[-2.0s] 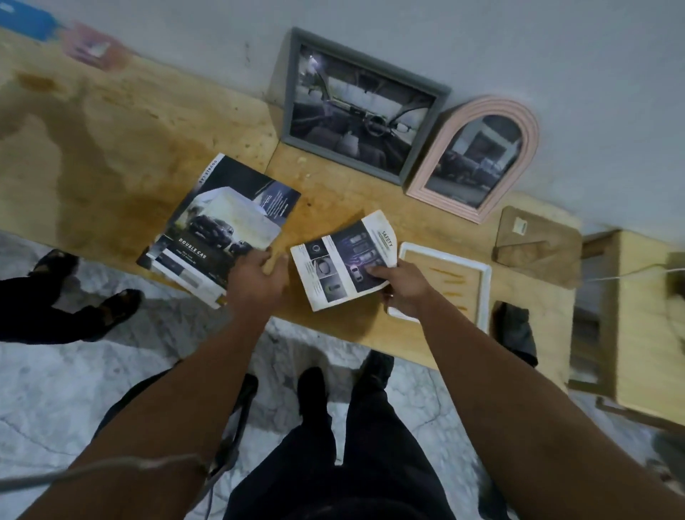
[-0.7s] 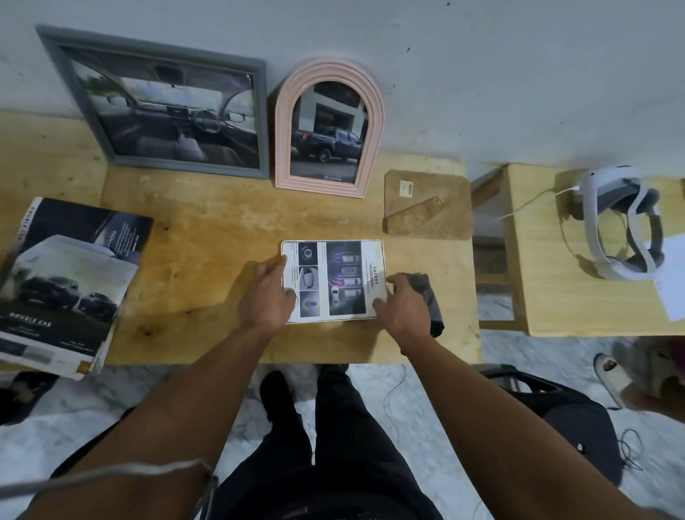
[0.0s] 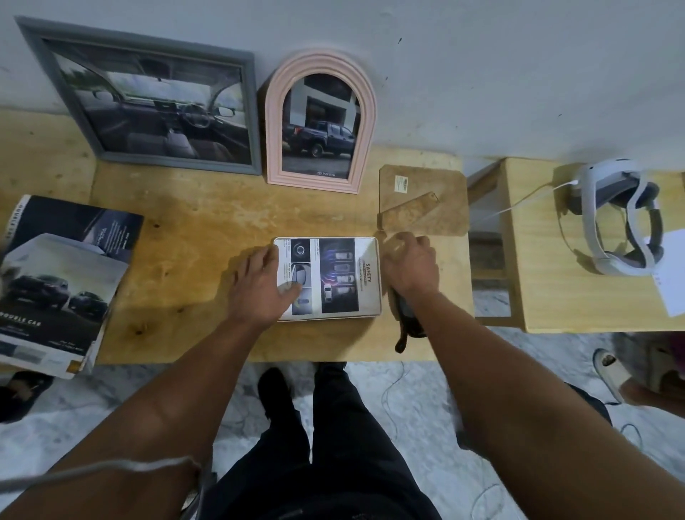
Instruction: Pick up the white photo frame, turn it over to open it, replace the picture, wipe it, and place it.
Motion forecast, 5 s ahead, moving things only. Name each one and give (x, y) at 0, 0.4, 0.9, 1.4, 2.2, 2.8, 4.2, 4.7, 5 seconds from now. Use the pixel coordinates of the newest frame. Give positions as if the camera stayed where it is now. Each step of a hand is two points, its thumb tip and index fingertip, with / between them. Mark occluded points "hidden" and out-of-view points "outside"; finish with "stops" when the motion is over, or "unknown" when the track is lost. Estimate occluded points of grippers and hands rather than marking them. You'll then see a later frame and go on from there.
white photo frame: (326, 279) (326, 279) (326, 279) (326, 279) (326, 279) (326, 279) (324, 279) (322, 231) (293, 257)
printed car picture: (327, 278) (321, 278) (321, 278) (321, 278) hidden hidden hidden hidden (295, 256)
brown frame backing board: (424, 201) (424, 201) (434, 204) (367, 256) (325, 274) (325, 275) (324, 279) hidden hidden
left hand: (301, 284)/(272, 244) (311, 317)/(271, 247) (303, 319)/(273, 252) (282, 327)/(262, 270) (287, 326)/(268, 273) (298, 320)/(285, 255) (308, 330)/(309, 282) (295, 251)/(285, 251) (271, 261)/(258, 269)
right hand: (386, 254)/(397, 239) (436, 204)/(469, 202) (476, 218)/(482, 208) (422, 269)/(422, 250) (363, 287)/(381, 267) (360, 292)/(369, 251) (365, 297)/(374, 268) (401, 235)/(393, 237) (407, 293)/(424, 288)

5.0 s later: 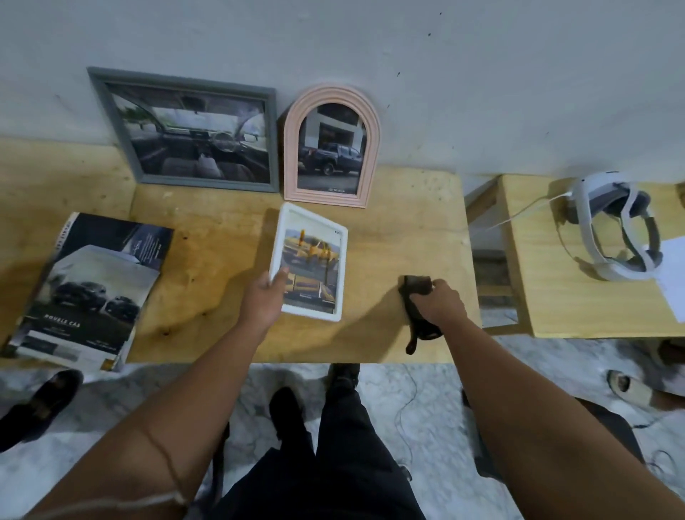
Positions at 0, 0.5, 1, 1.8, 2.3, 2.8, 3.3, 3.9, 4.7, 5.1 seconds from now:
white photo frame: (308, 263) (309, 281) stops
printed car picture: (309, 263) (309, 280) stops
dark folded cloth: (423, 307) (387, 271) (305, 253) (283, 294) (303, 237) (293, 300) (294, 267) (297, 262) (309, 285) (324, 250)
left hand: (289, 264)/(276, 274) (291, 302)/(268, 282) (297, 328)/(267, 264) stops
right hand: (415, 297)/(431, 293) (386, 262)/(374, 264) (313, 253)/(309, 254) (297, 295)/(289, 285) (316, 234)/(309, 225) (304, 310)/(299, 302) (306, 270)/(300, 267) (310, 262)/(304, 258) (324, 281)/(318, 282) (336, 246)/(328, 244)

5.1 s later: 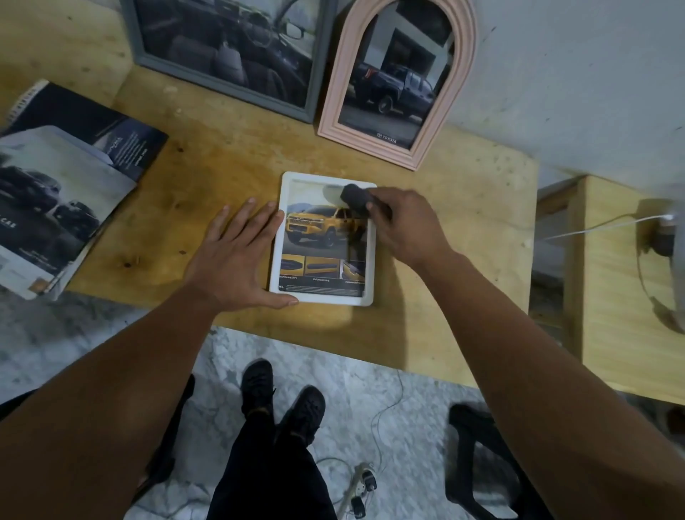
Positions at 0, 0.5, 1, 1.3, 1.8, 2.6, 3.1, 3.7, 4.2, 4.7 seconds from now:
dark folded cloth: (363, 201) (332, 273) (373, 231) (343, 251) (354, 252) (323, 198) (326, 250) (296, 201) (290, 260) (325, 203)
right hand: (373, 205)/(363, 200) (345, 277)/(336, 283) (379, 241)/(371, 220) (345, 264)/(348, 261) (362, 258)/(362, 259) (330, 208)/(328, 202) (337, 241)/(325, 243) (306, 203)/(305, 193) (298, 283)/(295, 270) (327, 229)/(326, 218)

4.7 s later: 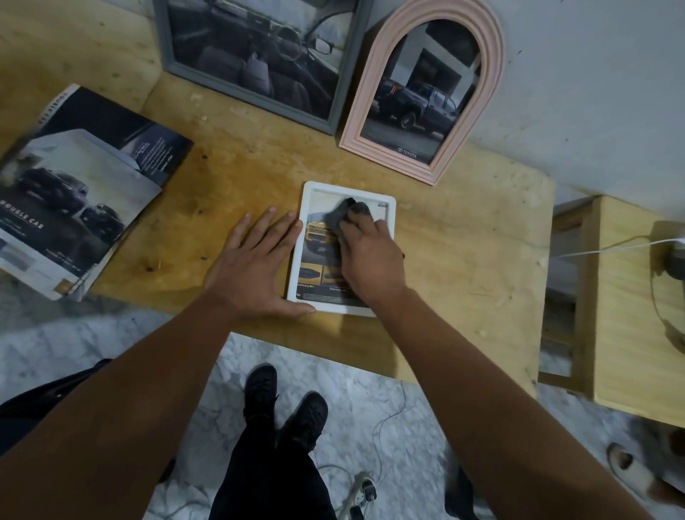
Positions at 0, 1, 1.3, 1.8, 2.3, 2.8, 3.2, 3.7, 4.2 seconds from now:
white photo frame: (341, 249) (341, 249) (341, 249) (341, 249) (341, 249) (341, 249) (344, 249) (354, 251) (514, 199)
printed car picture: (339, 249) (339, 249) (339, 249) (339, 249) (339, 249) (339, 249) (344, 249) (354, 251) (512, 199)
dark folded cloth: (346, 215) (314, 269) (327, 234) (316, 290) (461, 313) (465, 324) (463, 303) (476, 325) (476, 325)
left hand: (315, 306)/(298, 217) (315, 309)/(296, 217) (316, 310)/(296, 216) (316, 309)/(296, 218) (318, 311)/(297, 219) (317, 312)/(296, 221) (320, 263)/(300, 213) (343, 232)/(334, 235) (532, 200)/(502, 182)
right hand: (347, 241)/(345, 230) (324, 293)/(316, 283) (339, 229)/(331, 226) (324, 292)/(313, 292) (468, 321)/(469, 292) (477, 342)/(492, 333) (454, 304)/(461, 289) (383, 248)/(390, 254) (549, 216)/(561, 213)

